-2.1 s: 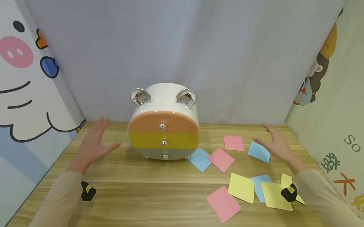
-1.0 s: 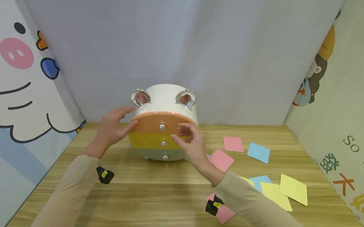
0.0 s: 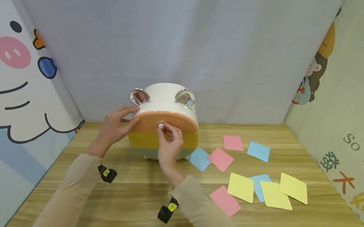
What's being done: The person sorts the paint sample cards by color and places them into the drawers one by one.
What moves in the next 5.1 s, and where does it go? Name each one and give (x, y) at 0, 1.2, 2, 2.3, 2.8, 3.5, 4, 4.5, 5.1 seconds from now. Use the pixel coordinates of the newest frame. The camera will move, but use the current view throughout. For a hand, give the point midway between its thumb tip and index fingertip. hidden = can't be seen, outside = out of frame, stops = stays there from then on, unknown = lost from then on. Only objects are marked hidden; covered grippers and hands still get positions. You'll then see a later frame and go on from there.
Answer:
orange drawer with silver knob: (162, 122) (162, 123) (161, 128) (160, 134) (159, 141) stops
right hand: (159, 125) (158, 125) (157, 133) (156, 140) (154, 149) (155, 151) (159, 151) (190, 143) (233, 163)

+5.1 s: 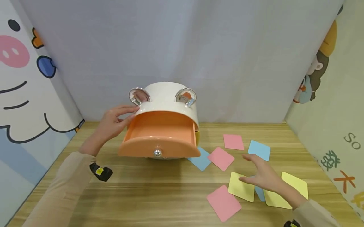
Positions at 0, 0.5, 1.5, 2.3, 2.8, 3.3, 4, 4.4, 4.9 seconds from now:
yellow paint sample card: (241, 187) (241, 187) (242, 167) (218, 128) (187, 124) (166, 122) (150, 124) (150, 124) (153, 134)
right hand: (234, 162) (239, 183) (240, 164) (218, 128) (190, 124) (171, 121) (157, 123) (157, 124) (161, 123)

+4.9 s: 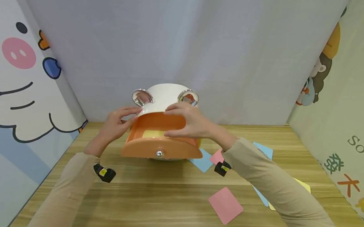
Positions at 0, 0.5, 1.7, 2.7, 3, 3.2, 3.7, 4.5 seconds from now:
yellow paint sample card: (304, 185) (304, 185) (297, 190) (291, 177) (283, 161) (275, 152) (244, 130) (191, 123)
right hand: (164, 124) (197, 126) (288, 183) (285, 176) (278, 161) (271, 152) (241, 132) (192, 125)

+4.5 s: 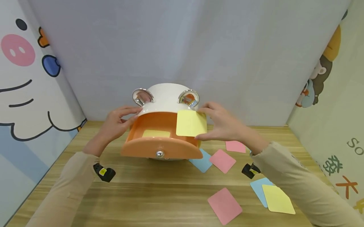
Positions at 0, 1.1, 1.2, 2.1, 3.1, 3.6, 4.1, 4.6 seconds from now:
yellow paint sample card: (192, 124) (181, 128) (180, 130) (186, 140) stops
yellow paint sample card: (278, 199) (278, 199) (278, 199) (278, 199) (278, 200) (278, 196) (269, 162) (241, 131)
right hand: (193, 125) (184, 128) (184, 128) (246, 151) (268, 193) (268, 190) (260, 160) (234, 130)

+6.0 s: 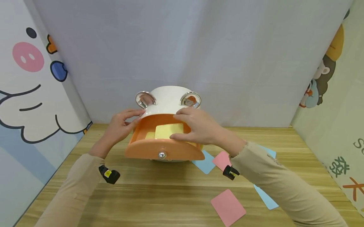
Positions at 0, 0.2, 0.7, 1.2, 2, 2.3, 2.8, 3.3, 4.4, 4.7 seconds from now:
orange drawer with silver knob: (164, 144) (164, 144) (164, 144) (164, 144) (164, 143) (164, 141) (167, 131) (167, 125) stops
right hand: (172, 127) (173, 126) (176, 131) (163, 156) (160, 152) (160, 149) (164, 136) (165, 129) (168, 136) (170, 143)

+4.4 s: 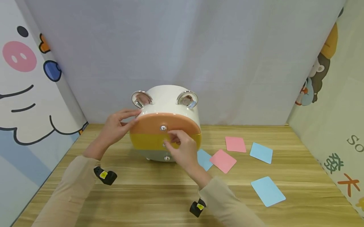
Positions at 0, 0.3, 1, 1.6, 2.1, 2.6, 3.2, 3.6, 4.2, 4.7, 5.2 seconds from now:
yellow drawer with silver knob: (162, 143) (162, 143) (165, 142) (165, 142) (164, 147) (163, 156) (162, 162) stops
right hand: (165, 136) (167, 142) (163, 143) (163, 143) (163, 150) (161, 163) (160, 172) (160, 174) (162, 176) (203, 181) (221, 201)

